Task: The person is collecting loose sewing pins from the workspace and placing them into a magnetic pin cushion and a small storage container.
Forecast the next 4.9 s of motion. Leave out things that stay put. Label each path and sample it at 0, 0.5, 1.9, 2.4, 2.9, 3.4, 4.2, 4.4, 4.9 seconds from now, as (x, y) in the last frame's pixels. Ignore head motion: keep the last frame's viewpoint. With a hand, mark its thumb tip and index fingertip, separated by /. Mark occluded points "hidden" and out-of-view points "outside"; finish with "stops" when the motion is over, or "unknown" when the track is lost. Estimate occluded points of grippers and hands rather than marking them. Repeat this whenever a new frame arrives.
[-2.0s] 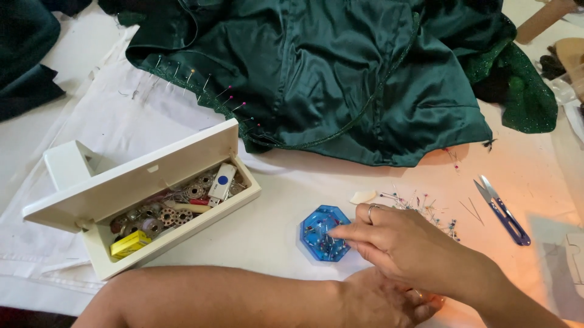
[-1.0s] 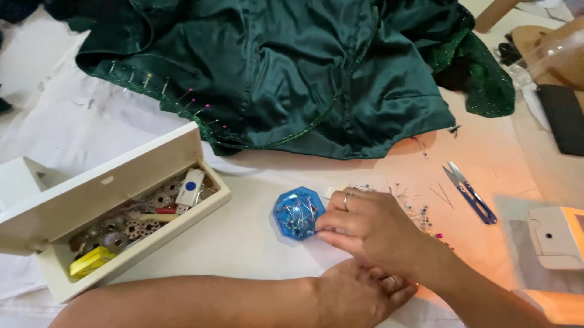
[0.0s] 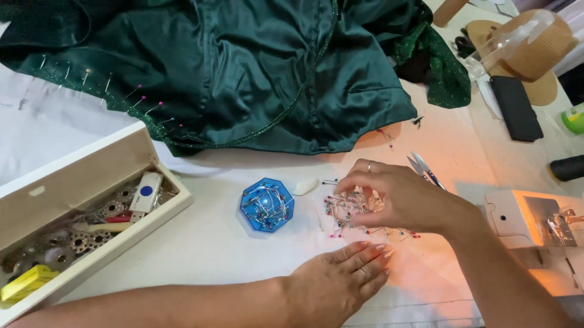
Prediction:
left hand: (357, 304)/(387, 277) (358, 307)/(388, 278) (361, 305)/(390, 278) (361, 306)/(389, 277) (362, 294)/(386, 276) (352, 318)/(389, 274) (363, 305)/(389, 278) stops
right hand: (350, 219)/(339, 202) (350, 212)/(349, 212) (338, 211)/(340, 212) (340, 208)/(342, 210) (422, 286)/(428, 290) (441, 300)/(438, 293) (329, 175)/(336, 185) (333, 190)/(335, 198) (356, 213)/(357, 202)

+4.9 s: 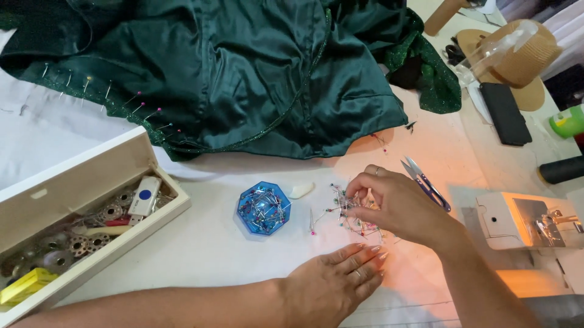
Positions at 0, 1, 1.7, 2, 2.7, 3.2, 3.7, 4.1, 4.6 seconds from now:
white tailor's chalk piece: (301, 190) (301, 190) (301, 190) (301, 190) (301, 190) (301, 190) (301, 190) (306, 191) (258, 206)
small bunch of sewing pins: (345, 202) (343, 191) (270, 202) hidden hidden hidden hidden hidden hidden
pink-headed sewing pin: (311, 225) (311, 225) (311, 225) (311, 225) (263, 213) hidden hidden hidden hidden
right hand: (349, 214)/(350, 203) (350, 198)/(351, 193) (283, 206)/(279, 196) (332, 227)/(309, 212) (277, 212)/(276, 209) (288, 207)/(298, 205) (290, 185)/(289, 181) (313, 193)/(322, 190) (271, 210)/(267, 199)

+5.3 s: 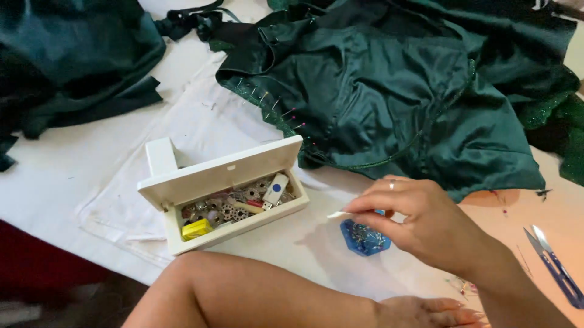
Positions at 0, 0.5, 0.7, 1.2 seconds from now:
white tailor's chalk piece: (339, 215) (313, 181) stops
right hand: (353, 219)/(347, 212) (325, 225)/(305, 213) (491, 262)/(472, 253) outside/(540, 307)

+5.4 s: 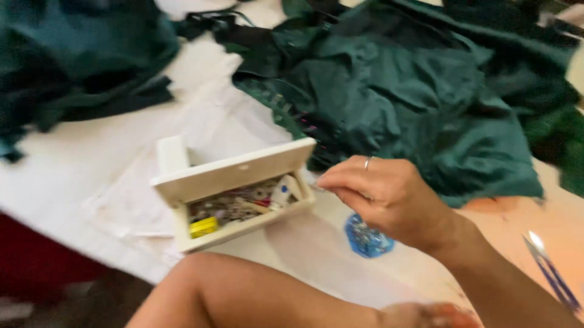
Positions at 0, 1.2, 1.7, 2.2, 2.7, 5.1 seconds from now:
right hand: (334, 187)/(323, 186) (515, 300)/(523, 289) (507, 314)/(505, 306) (490, 288)/(485, 282) (517, 280)/(516, 273) (209, 232)/(215, 214)

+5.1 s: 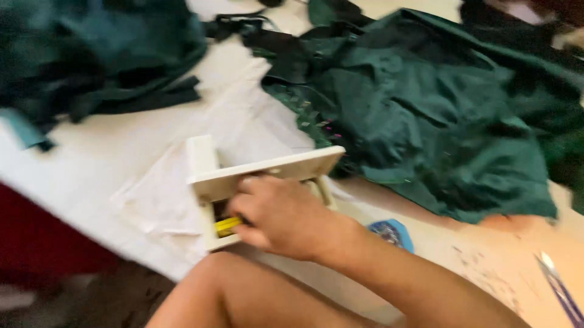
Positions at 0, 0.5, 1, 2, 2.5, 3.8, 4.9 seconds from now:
small yellow box: (228, 226) (380, 289) outside outside hidden outside outside

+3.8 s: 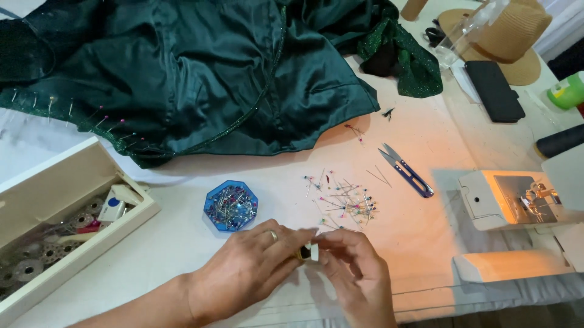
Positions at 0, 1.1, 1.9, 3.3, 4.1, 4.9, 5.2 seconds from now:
small yellow box: (306, 252) (304, 254) (299, 253) (294, 267) (293, 284) (291, 284) (287, 242)
left hand: (302, 262)/(312, 233) (296, 262)/(301, 245) (300, 263)/(311, 242) (298, 262)/(302, 251) (300, 299)/(308, 276) (294, 299)/(305, 278) (295, 256)/(299, 233)
right hand: (324, 257)/(327, 238) (318, 263)/(316, 248) (305, 268)/(310, 258) (315, 278)/(307, 276) (354, 140)/(354, 135) (257, 193)/(251, 185) (329, 255)/(319, 232)

